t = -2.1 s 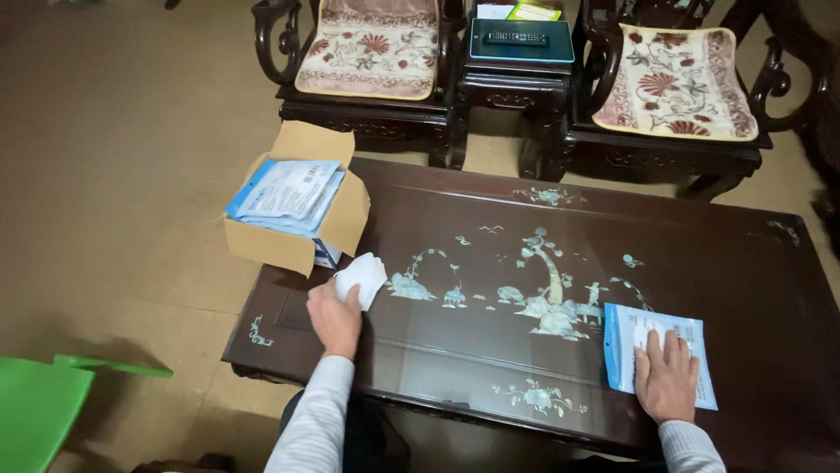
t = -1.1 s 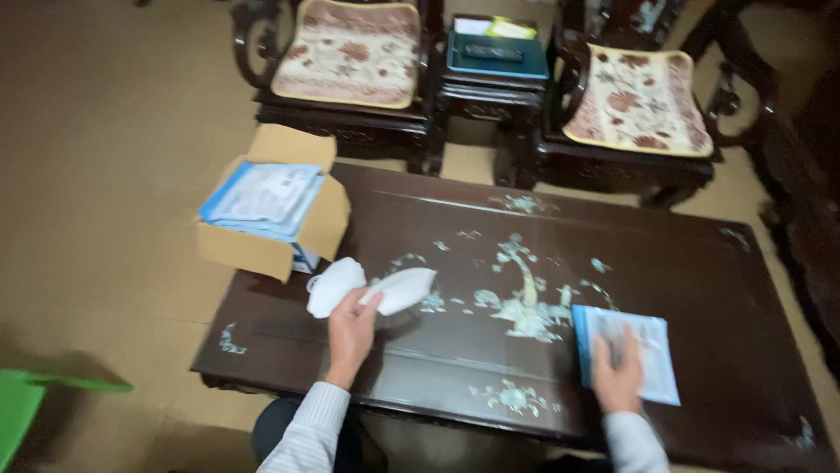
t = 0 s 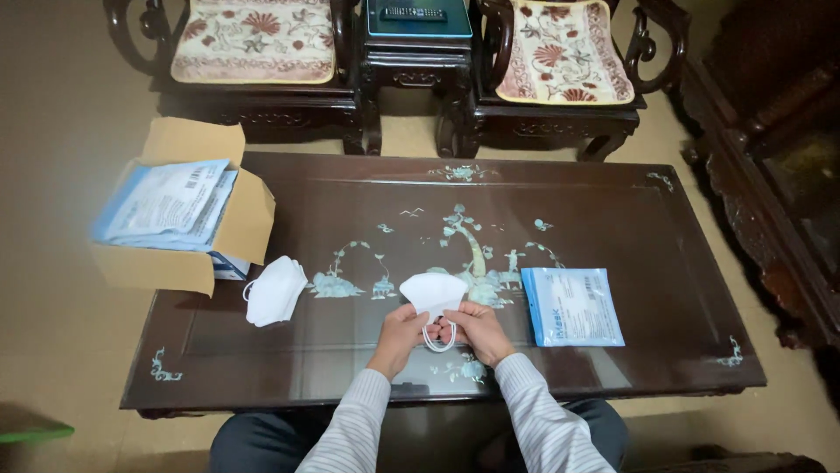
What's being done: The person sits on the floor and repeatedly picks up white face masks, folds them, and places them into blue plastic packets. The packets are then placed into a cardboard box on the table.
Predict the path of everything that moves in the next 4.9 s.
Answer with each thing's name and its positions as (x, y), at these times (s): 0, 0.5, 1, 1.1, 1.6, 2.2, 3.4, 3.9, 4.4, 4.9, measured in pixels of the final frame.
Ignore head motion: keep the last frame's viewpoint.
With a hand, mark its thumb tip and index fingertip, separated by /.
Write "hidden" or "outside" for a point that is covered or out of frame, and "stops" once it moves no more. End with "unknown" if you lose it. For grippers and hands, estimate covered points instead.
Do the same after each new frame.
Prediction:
blue plastic packet: (572, 307) (572, 307) (571, 303) (571, 304) (532, 304) (466, 308) (471, 302) (470, 305) (524, 309) (590, 315)
white face mask: (433, 294) (429, 309) (432, 311) (432, 311) (451, 324) (431, 320) hidden hidden hidden hidden
left hand: (430, 312)/(430, 310) (413, 294)/(422, 297) (428, 301)/(425, 301) (428, 301)/(425, 301) (448, 311)/(446, 311) (426, 297)/(428, 304) (459, 306)/(453, 307) (456, 307)/(449, 307) (412, 311)/(408, 307) (375, 301)/(374, 297)
right hand: (442, 314)/(441, 314) (444, 307)/(450, 302) (530, 305)/(548, 293) (530, 308)/(547, 298) (509, 311)/(512, 309) (466, 307)/(475, 287) (461, 311)/(470, 285) (460, 313)/(465, 287) (505, 310)/(519, 288) (578, 313)/(591, 296)

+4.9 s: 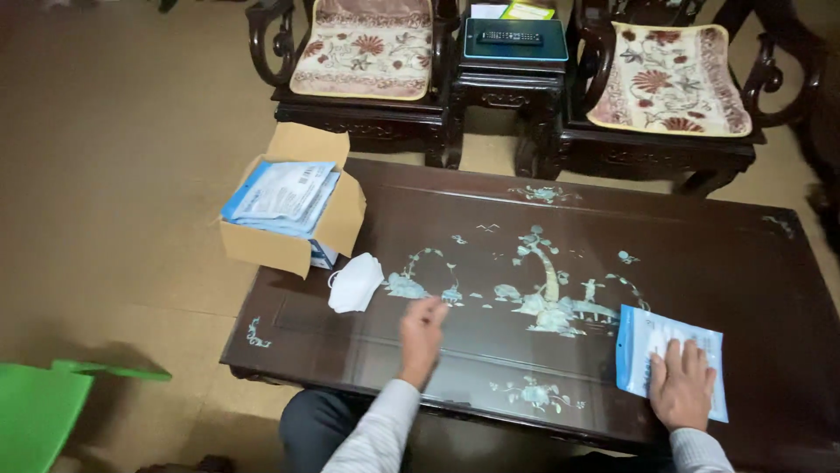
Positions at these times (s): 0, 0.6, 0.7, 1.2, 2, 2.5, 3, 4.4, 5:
blue plastic packet: (671, 363) (671, 363) (671, 363) (671, 363) (671, 363) (671, 363) (671, 363) (556, 340) (538, 344)
white face mask: (354, 282) (355, 280) (356, 280) (365, 279) (498, 314) (498, 314) (492, 331) (507, 343) hidden
left hand: (440, 309)/(440, 306) (350, 301)/(324, 289) (350, 300)/(320, 287) (354, 296)/(351, 293) (497, 324)/(486, 326) (494, 333)/(492, 329) (478, 314)/(489, 316) (507, 337)/(502, 335) (518, 328)/(512, 333)
right hand: (655, 359)/(672, 344) (655, 357)/(670, 344) (655, 357)/(671, 343) (654, 359)/(688, 348) (506, 332)/(506, 336) (507, 336)/(504, 333) (509, 330)/(515, 325) (531, 344)/(532, 347) (538, 342)/(553, 316)

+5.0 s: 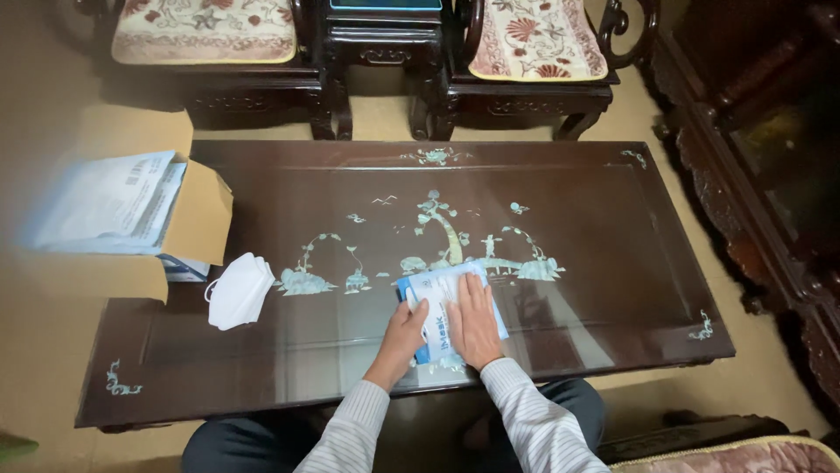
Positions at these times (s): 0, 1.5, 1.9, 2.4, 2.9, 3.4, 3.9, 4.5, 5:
blue plastic packet: (450, 309) (452, 306) (451, 311) (559, 294) stops
white face mask: (239, 292) (239, 292) (239, 292) (239, 292) (239, 292) (240, 288) (324, 286) (405, 291) (407, 282)
left hand: (428, 298)/(425, 303) (429, 309)/(426, 312) (406, 302)/(396, 300) (382, 307)/(382, 302) (247, 297)/(219, 292) (237, 308)/(211, 301) (306, 306)/(304, 302) (402, 296)/(398, 298) (405, 301)/(405, 301)
right hand: (450, 306)/(460, 278) (443, 311)/(448, 283) (438, 311)/(447, 283) (546, 293)/(554, 271) (549, 291)/(559, 273) (546, 292)/(557, 273) (528, 292)/(543, 273) (412, 302)/(413, 305) (412, 302)/(413, 306)

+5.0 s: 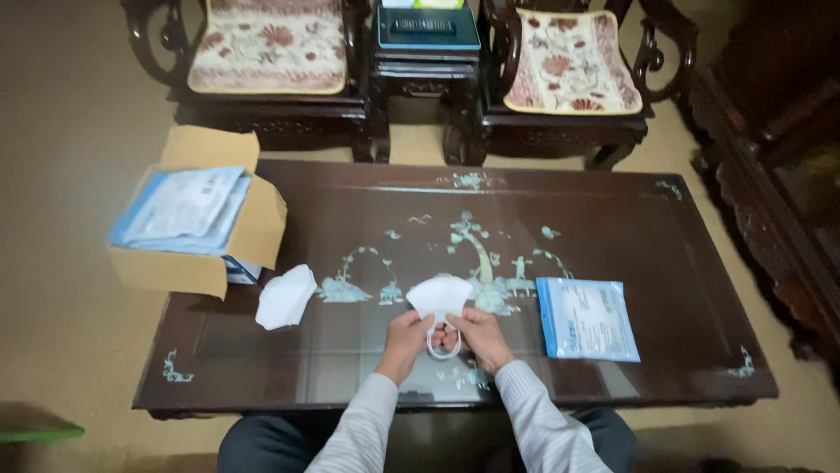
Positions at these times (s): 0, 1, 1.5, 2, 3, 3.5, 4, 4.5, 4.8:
blue plastic packet: (587, 319) (587, 319) (590, 317) (502, 314) (471, 316) (469, 313) (471, 314) (512, 313) (589, 320)
white face mask: (440, 297) (435, 317) (440, 319) (456, 328) hidden hidden hidden hidden hidden
left hand: (436, 315)/(436, 316) (430, 309)/(427, 309) (433, 309)/(430, 308) (453, 320)/(450, 320) (466, 308)/(461, 309) (464, 311)/(455, 312) (455, 317)/(451, 319) (413, 316)/(408, 307) (417, 316)/(415, 308)
right hand: (443, 317)/(444, 321) (528, 301)/(534, 293) (553, 317)/(563, 317) (482, 321)/(485, 321) (470, 321)/(478, 292) (466, 322)/(473, 292) (463, 323)/(468, 296) (496, 318)/(511, 292) (576, 320)/(584, 300)

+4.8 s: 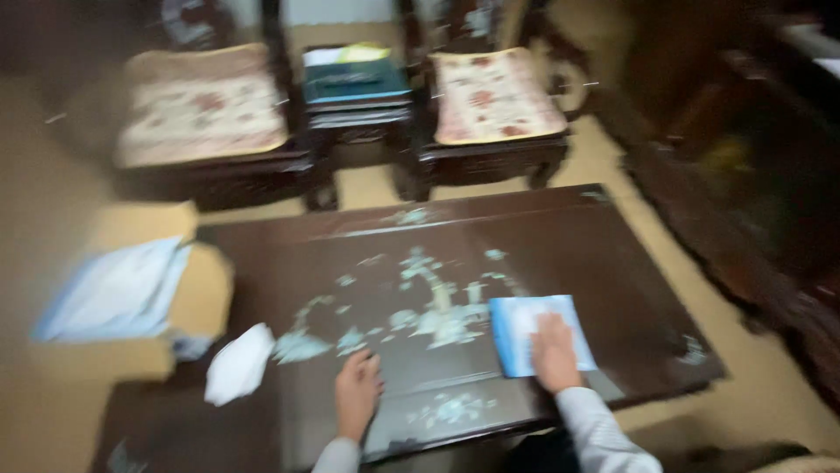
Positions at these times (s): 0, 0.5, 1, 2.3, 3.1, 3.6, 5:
blue plastic packet: (541, 335) (538, 336) (538, 336) (538, 336) (538, 336) (538, 336) (421, 356)
white face mask: (239, 364) (239, 364) (237, 363) (395, 340) (395, 360) (396, 361) (389, 367)
left hand: (375, 362)/(373, 354) (239, 377)/(210, 375) (236, 385)/(209, 380) (399, 357)/(399, 359) (375, 346)/(386, 344) (392, 352)/(389, 350) (383, 332)/(398, 342)
right hand: (531, 337)/(535, 316) (531, 337)/(539, 318) (529, 337)/(537, 317) (405, 355)/(405, 358) (412, 351)/(418, 344) (502, 338)/(520, 321) (426, 354)/(432, 325)

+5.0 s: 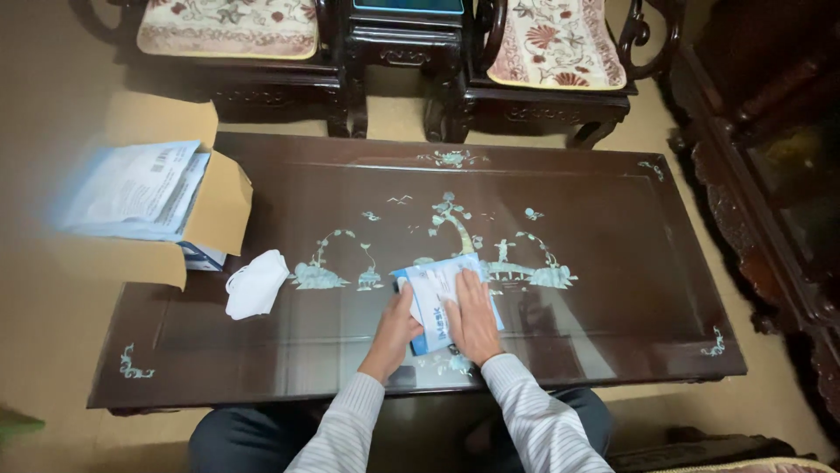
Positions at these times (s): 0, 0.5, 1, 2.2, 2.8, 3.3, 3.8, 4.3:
blue plastic packet: (446, 304) (449, 295) (450, 297) (577, 306) stops
white face mask: (256, 285) (256, 285) (256, 285) (256, 285) (259, 277) (262, 278) (422, 288) (422, 282)
left hand: (414, 273)/(424, 285) (446, 296)/(437, 298) (440, 291)/(434, 293) (290, 287)/(279, 282) (261, 299)/(229, 293) (265, 292)/(265, 291) (415, 286)/(410, 286) (421, 296)/(417, 299)
right hand: (449, 302)/(460, 273) (447, 303)/(455, 273) (445, 305)/(451, 275) (571, 303)/(581, 285) (570, 303)/(579, 285) (570, 306)/(601, 284) (432, 293)/(431, 297) (428, 298)/(430, 305)

